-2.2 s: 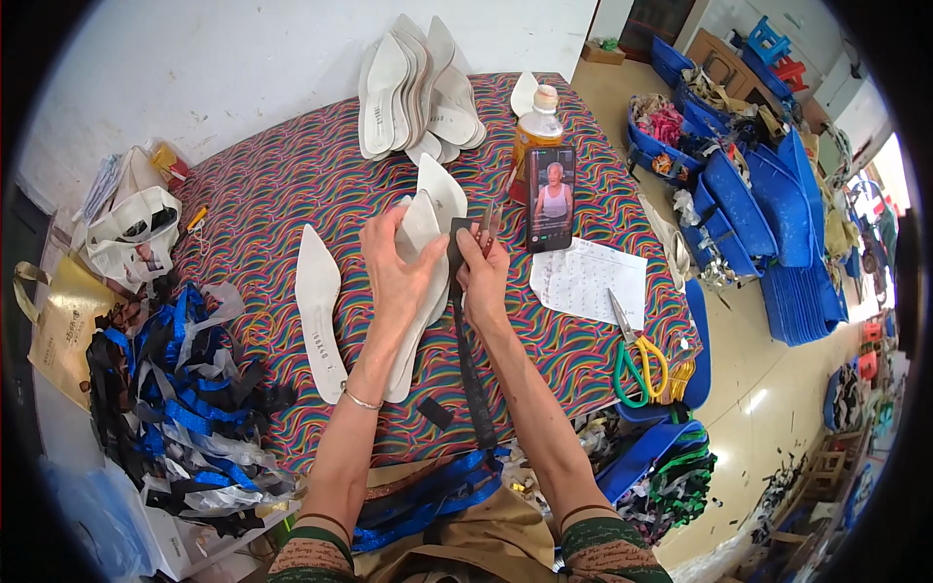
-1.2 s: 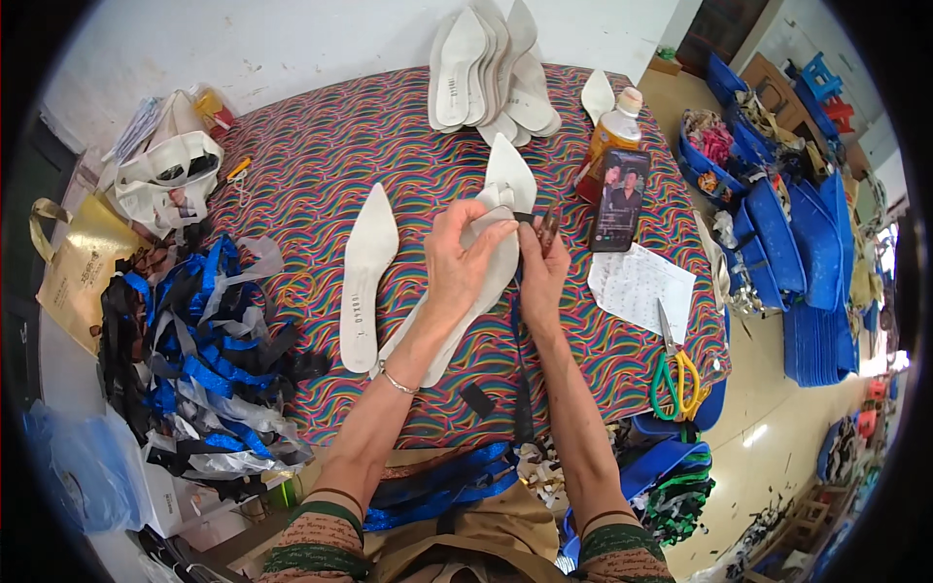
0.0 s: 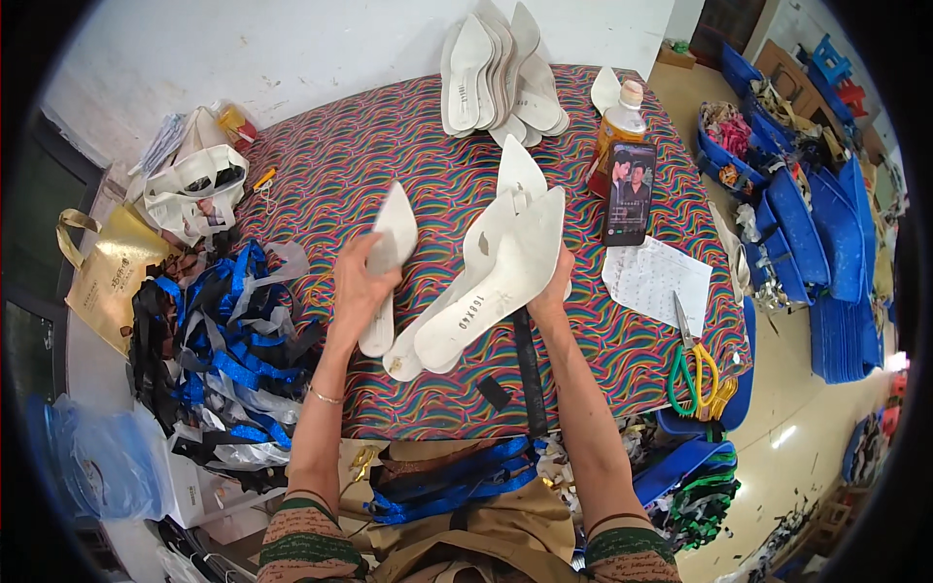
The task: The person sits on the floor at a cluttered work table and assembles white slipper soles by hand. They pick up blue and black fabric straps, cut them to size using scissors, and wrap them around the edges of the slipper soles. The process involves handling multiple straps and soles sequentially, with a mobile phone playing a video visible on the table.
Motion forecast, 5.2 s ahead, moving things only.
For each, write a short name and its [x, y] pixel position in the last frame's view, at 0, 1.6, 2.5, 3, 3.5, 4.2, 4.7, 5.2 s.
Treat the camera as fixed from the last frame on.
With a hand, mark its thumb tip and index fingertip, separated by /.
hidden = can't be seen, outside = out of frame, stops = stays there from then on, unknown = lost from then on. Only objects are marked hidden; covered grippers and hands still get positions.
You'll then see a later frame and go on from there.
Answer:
white pointed slipper sole: [388, 262] [422, 169] stops
white slipper sole stamped 168X40: [499, 284] [460, 414] [470, 468] [472, 457] [484, 443] [472, 412] [504, 442] [459, 397]
blue and black fabric strap: [528, 364] [568, 444] [524, 458] [519, 449] [526, 444] [513, 430] [536, 458] [501, 437]
small metal thread snips: hidden [640, 425] [589, 436] [565, 440] hidden hidden hidden hidden
left hand: [390, 265]/[373, 234] [463, 394]/[479, 390] [490, 451]/[501, 441] [491, 433]/[503, 426] [495, 414]/[510, 408] [496, 430]/[517, 441] [538, 487]/[541, 481] [510, 423]/[512, 411]
right hand: [511, 245]/[533, 216] [583, 421]/[580, 416] [529, 453]/[531, 456] [531, 447]/[526, 427] [523, 478]/[521, 462] [531, 482]/[533, 467] [543, 430]/[557, 442] [524, 480]/[524, 449]

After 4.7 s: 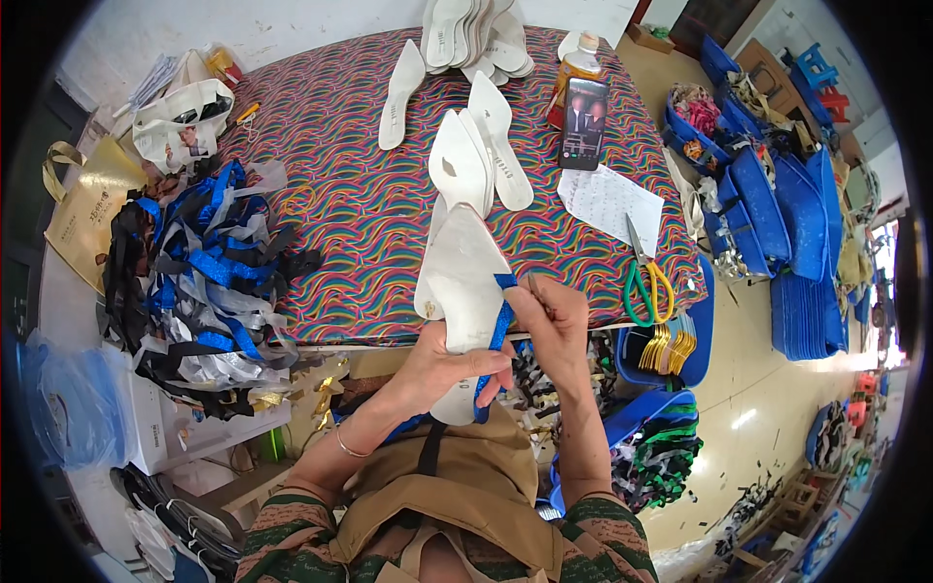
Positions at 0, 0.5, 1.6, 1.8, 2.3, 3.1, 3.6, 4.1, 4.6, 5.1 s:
white slipper sole stamped 168X40: [468, 310] [426, 255] [438, 339] [433, 356] [379, 348] [450, 356] [459, 342] [403, 305] [275, 265] [304, 272]
blue and black fabric strap: [500, 328] [464, 307] [503, 331] [474, 353] [489, 348] [470, 335] [504, 357] [482, 340] [466, 343] [495, 207]
small metal thread snips: hidden hidden hidden hidden hidden hidden hidden hidden [601, 376] [744, 142]
left hand: [503, 359]/[506, 356] [474, 278]/[476, 273] [475, 397]/[476, 338] [459, 382]/[450, 359] [412, 362]/[417, 336] [458, 285]/[487, 288] [482, 314]/[504, 271] [432, 309]/[453, 298] [263, 220]/[284, 236] [289, 236]/[305, 241]
right hand: [505, 298]/[520, 312] [488, 366]/[487, 331] [533, 351]/[527, 334] [503, 362]/[492, 341] [542, 344]/[551, 324] [475, 370]/[476, 363] [479, 354]/[490, 353] [489, 358]/[479, 326] [567, 390]/[570, 387] [704, 143]/[704, 157]

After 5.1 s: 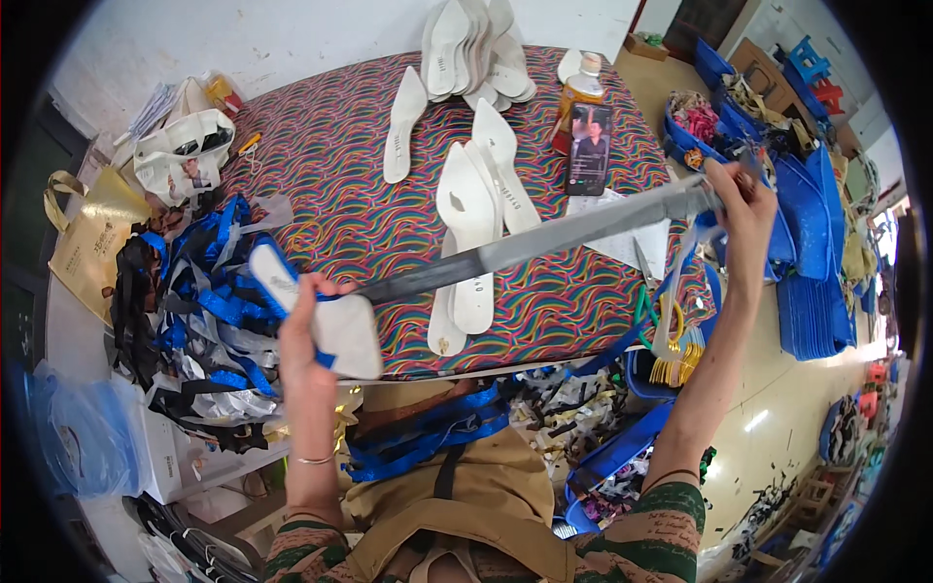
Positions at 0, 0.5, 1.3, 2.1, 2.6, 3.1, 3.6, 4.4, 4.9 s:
white slipper sole stamped 168X40: [318, 313] [376, 309] [383, 335] [407, 338] [453, 363] [471, 377] [466, 357] [364, 375] [352, 224]
blue and black fabric strap: [510, 251] [515, 244] [527, 256] [527, 256] [527, 256] [527, 256] [527, 256] [527, 256] [546, 243]
small metal thread snips: [752, 168] [452, 330] [478, 342] [504, 367] [517, 340] [530, 310] [544, 278] [486, 283] [461, 285]
left hand: [301, 278]/[317, 282] [366, 275]/[376, 280] [391, 311]/[405, 310] [450, 351]/[444, 300] [479, 370]/[477, 352] [498, 385]/[500, 379] [451, 333]/[504, 345] [396, 345]/[404, 314] [375, 240]/[358, 225]
right hand: [713, 170]/[713, 184] [471, 332]/[451, 338] [472, 345]/[471, 340] [476, 366]/[506, 380] [483, 322]/[485, 336] [517, 267]/[506, 287] [504, 268]/[511, 282] [471, 309]/[457, 339] [484, 289]/[470, 262]

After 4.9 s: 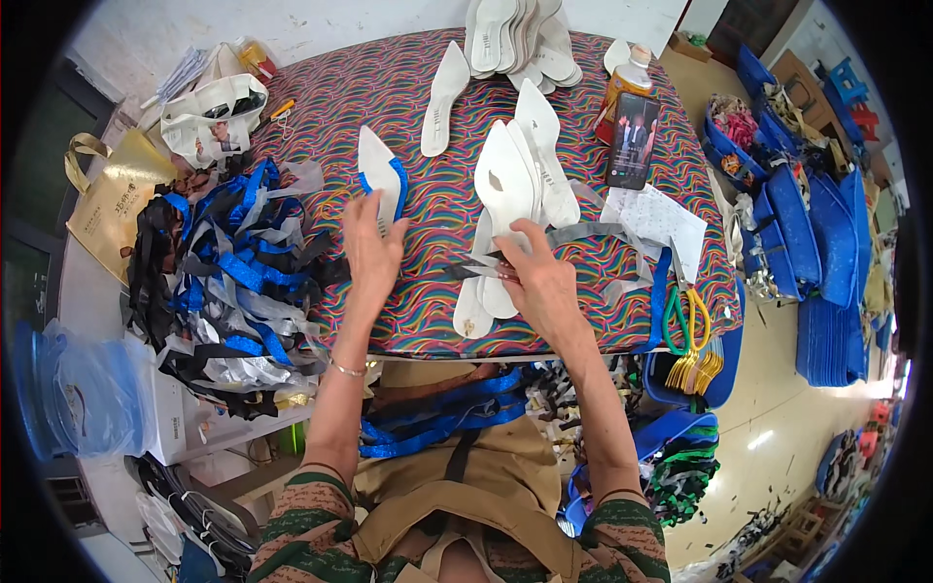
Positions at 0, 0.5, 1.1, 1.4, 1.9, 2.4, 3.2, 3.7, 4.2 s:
small stack of white slipper soles: [532, 189] [532, 189] [532, 189] [532, 189] [532, 189] [532, 189] [534, 208] [542, 195] [495, 221]
blue and black fabric strap: [583, 230] [527, 252] [509, 403] [596, 460] [619, 290] [576, 238] [569, 263] [576, 247] [567, 268]
small metal thread snips: [488, 267] [544, 245] [558, 272] [566, 289] [581, 325] [559, 303] [580, 158] [580, 166] [557, 172]
left hand: [402, 215]/[385, 199] [474, 276]/[469, 272] [272, 309]/[264, 303] [530, 408]/[521, 394] [542, 309]/[537, 289] [525, 281]/[521, 265] [526, 146]/[508, 143] [537, 165]/[524, 161] [539, 206]/[524, 140]
right hand: [512, 273]/[500, 243] [548, 254]/[548, 233] [740, 475]/[740, 476] [769, 402]/[783, 379] [543, 341]/[548, 297] [549, 320]/[537, 301] [566, 156]/[553, 148] [568, 164]/[557, 163] [537, 168]/[530, 166]

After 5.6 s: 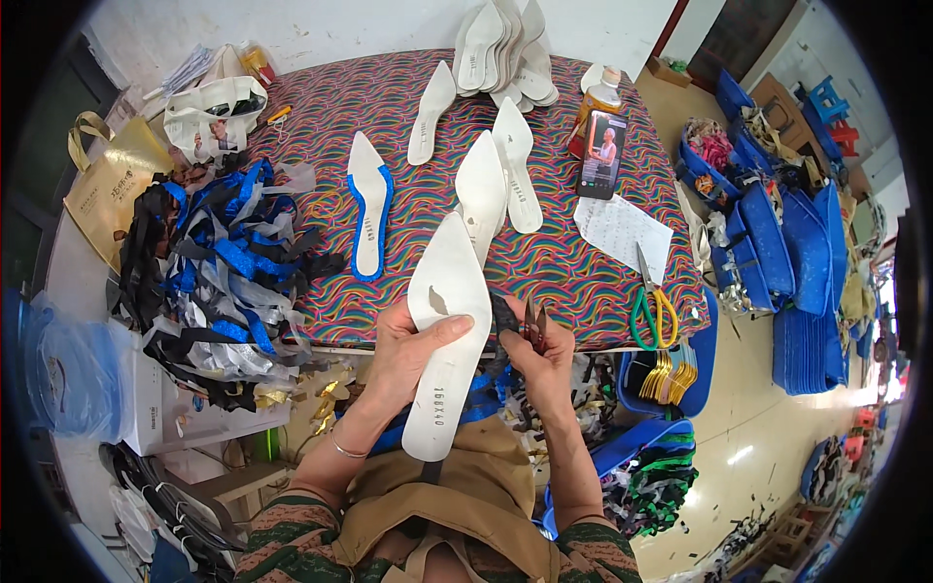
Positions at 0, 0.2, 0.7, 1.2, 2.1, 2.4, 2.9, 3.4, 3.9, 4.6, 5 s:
white slipper sole with torn patch: [448, 332] [450, 337] [461, 344] [455, 310] [444, 267] [471, 294] [487, 311] [430, 256] [408, 281] [439, 367] [389, 344]
blue and black fabric strap: [503, 321] [503, 325] [508, 339] [499, 326] [485, 326] [512, 302] [509, 335] [482, 327] [505, 351] [491, 360] [477, 375]
small metal thread snips: [535, 326] [531, 332] [563, 312] [514, 350] [542, 324] [554, 312] [531, 354] [510, 388] [524, 391] [541, 378] [530, 368]
left hand: [467, 319]/[466, 300] [470, 323]/[468, 306] [488, 335]/[489, 314] [471, 289]/[480, 269] [466, 284]/[487, 291] [507, 344]/[513, 345] [512, 361]/[519, 344] [479, 272]/[480, 262] [434, 258]/[452, 269] [481, 386]/[481, 355] [415, 373]/[441, 353]
right hand: [507, 343]/[501, 301] [506, 346]/[500, 307] [511, 319]/[515, 324] [494, 361]/[488, 341] [487, 368]/[486, 359] [518, 323]/[512, 312] [504, 319]/[509, 309] [508, 392]/[502, 363] [494, 378]/[504, 365] [513, 375]/[506, 352] [507, 396]/[501, 381]

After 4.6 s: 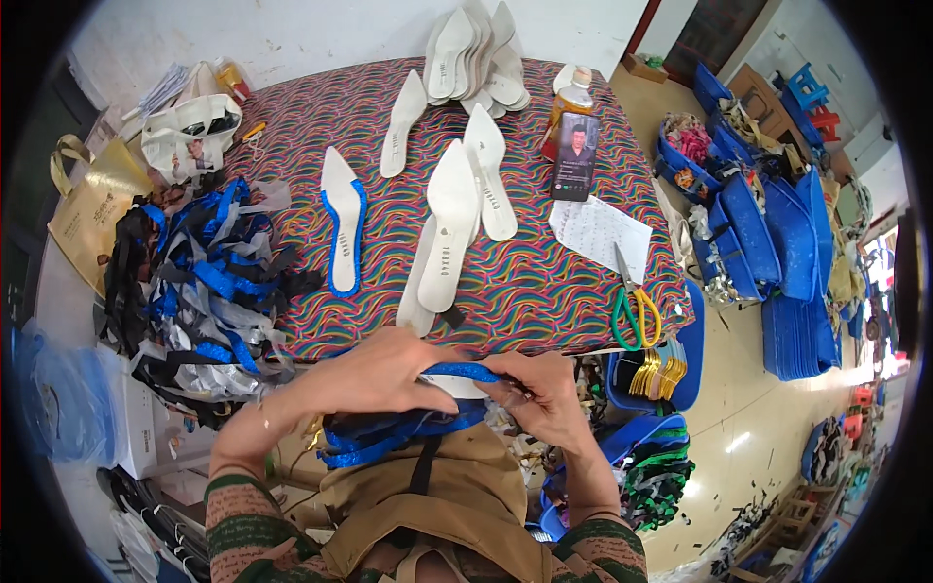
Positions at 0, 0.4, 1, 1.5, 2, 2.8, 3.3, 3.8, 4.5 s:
white slipper sole with torn patch: [415, 382] [363, 363] [437, 389] [438, 385] [448, 377] [417, 329] [383, 293] [349, 302] [402, 293]
blue and black fabric strap: [466, 372] [452, 389] [480, 361] [450, 358] [470, 378] [482, 357] [508, 367] [528, 270] [531, 254]
small metal thread snips: [518, 388] [504, 379] [569, 377] [501, 403] [498, 384] [562, 394] [597, 397] [759, 220] [483, 323]
left hand: [458, 399]/[457, 368] [390, 390]/[415, 369] [460, 366]/[470, 353] [447, 322]/[470, 320] [447, 303]/[472, 288] [443, 320]/[462, 316] [385, 255]/[400, 265] [334, 262]/[348, 266] [390, 253]/[402, 258]
right hand: [489, 385]/[480, 364] [483, 408]/[477, 393] [505, 385]/[512, 382] [462, 403]/[460, 395] [460, 391]/[471, 388] [501, 370]/[499, 354] [569, 416]/[567, 412] [733, 222]/[732, 228] [493, 327]/[469, 327]

